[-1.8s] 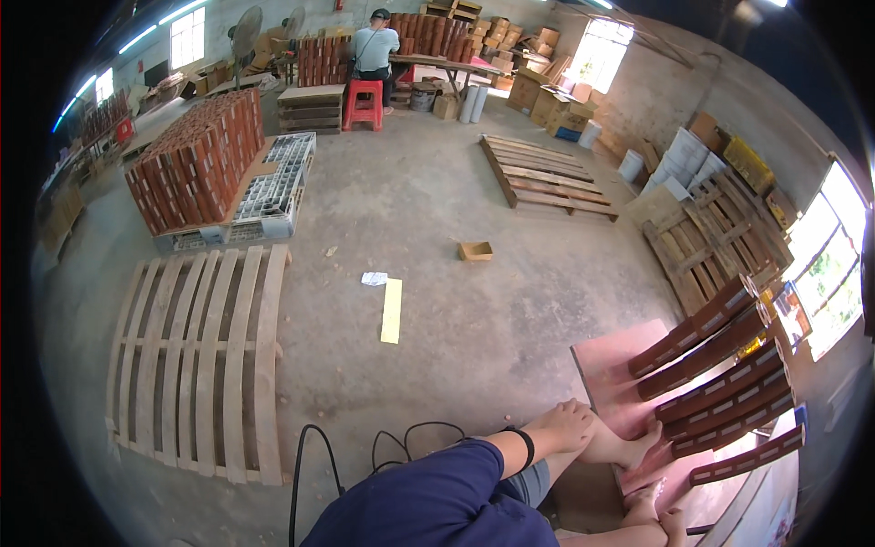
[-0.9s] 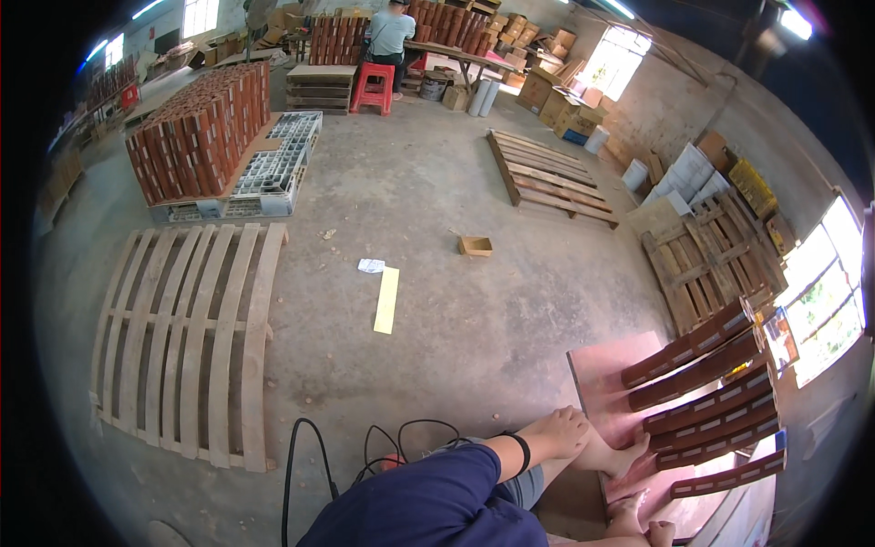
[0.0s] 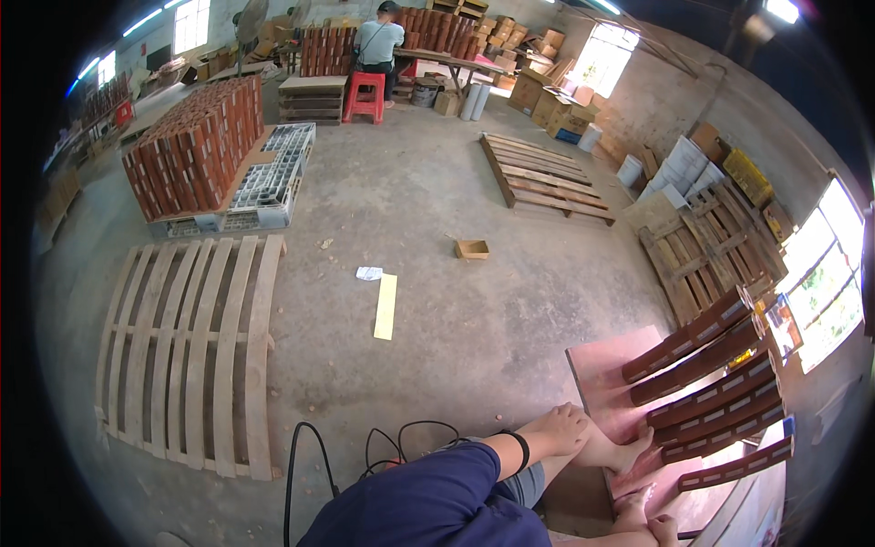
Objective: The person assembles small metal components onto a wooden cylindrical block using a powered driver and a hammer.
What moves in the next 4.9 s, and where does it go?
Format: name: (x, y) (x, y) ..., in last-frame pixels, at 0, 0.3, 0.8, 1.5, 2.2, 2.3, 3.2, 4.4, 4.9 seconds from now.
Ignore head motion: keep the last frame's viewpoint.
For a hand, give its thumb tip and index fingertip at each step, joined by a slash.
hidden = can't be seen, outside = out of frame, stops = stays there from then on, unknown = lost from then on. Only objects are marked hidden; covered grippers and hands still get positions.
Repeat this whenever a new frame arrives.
left hand: (579, 442)/(581, 423) (578, 442)/(580, 422) (575, 441)/(577, 420) (568, 438)/(574, 419) (563, 433)/(571, 414) (563, 432)/(570, 413) (565, 432)/(570, 415) (570, 436)/(574, 418) (572, 437)/(575, 418)
right hand: (654, 516)/(654, 521) (653, 517)/(653, 522) (653, 517)/(653, 519) (634, 526)/(633, 530) (624, 523)/(623, 527) (620, 527)/(619, 531) (628, 511)/(627, 513) (653, 497)/(645, 499) (660, 497)/(647, 498)

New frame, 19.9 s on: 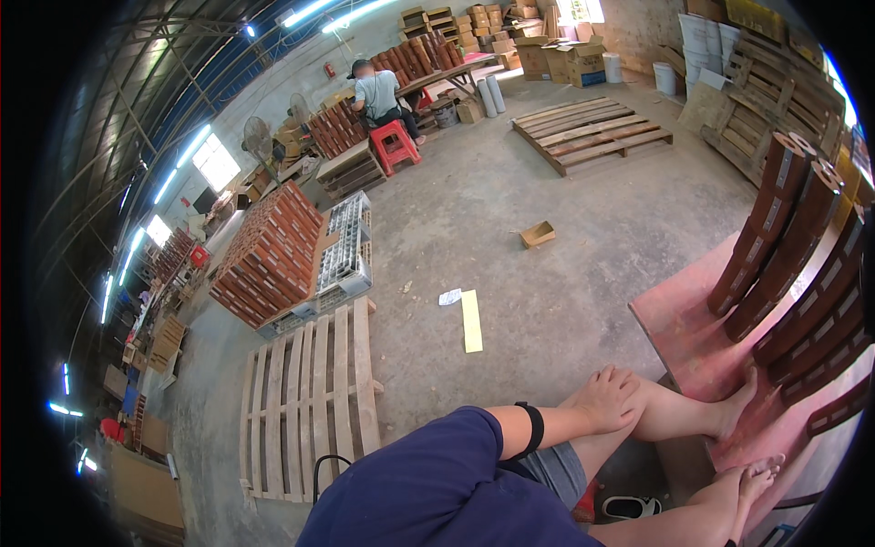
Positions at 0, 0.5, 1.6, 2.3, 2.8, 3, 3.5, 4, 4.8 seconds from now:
right hand: (754, 469)/(774, 466) (752, 469)/(770, 468) (751, 472)/(770, 469) (751, 469)/(770, 468) (752, 470)/(773, 466) (755, 471)/(774, 467) (752, 472)/(771, 471) (754, 472)/(772, 473) (719, 497)/(718, 503)

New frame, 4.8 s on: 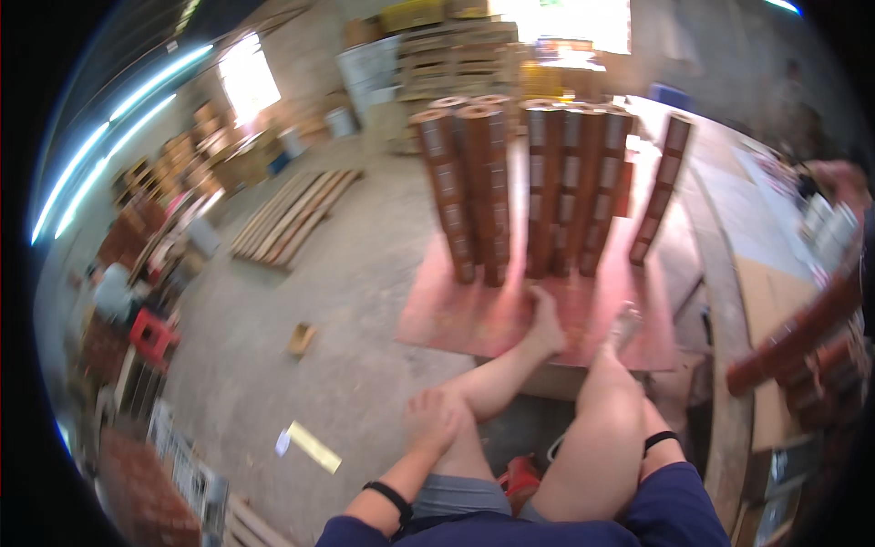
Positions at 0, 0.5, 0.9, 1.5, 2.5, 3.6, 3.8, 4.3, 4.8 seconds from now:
brown wooden cylindrical block with metal plates: hidden (861, 276) (861, 276) (861, 276) (861, 276) (861, 276) (861, 276) (837, 238) (804, 453)
left hand: (454, 415)/(438, 394) (448, 410)/(432, 389) (470, 418)/(458, 391) (573, 465)/(581, 444) (629, 498)/(650, 475) (624, 521)/(653, 496) (721, 465)/(763, 418) (847, 265)/(824, 189) (776, 474)/(815, 396)
right hand: (621, 369)/(627, 371) (591, 468)/(594, 467) (606, 502)/(605, 501) outside outside outside/(742, 544) (739, 544)/(743, 543) outside outside

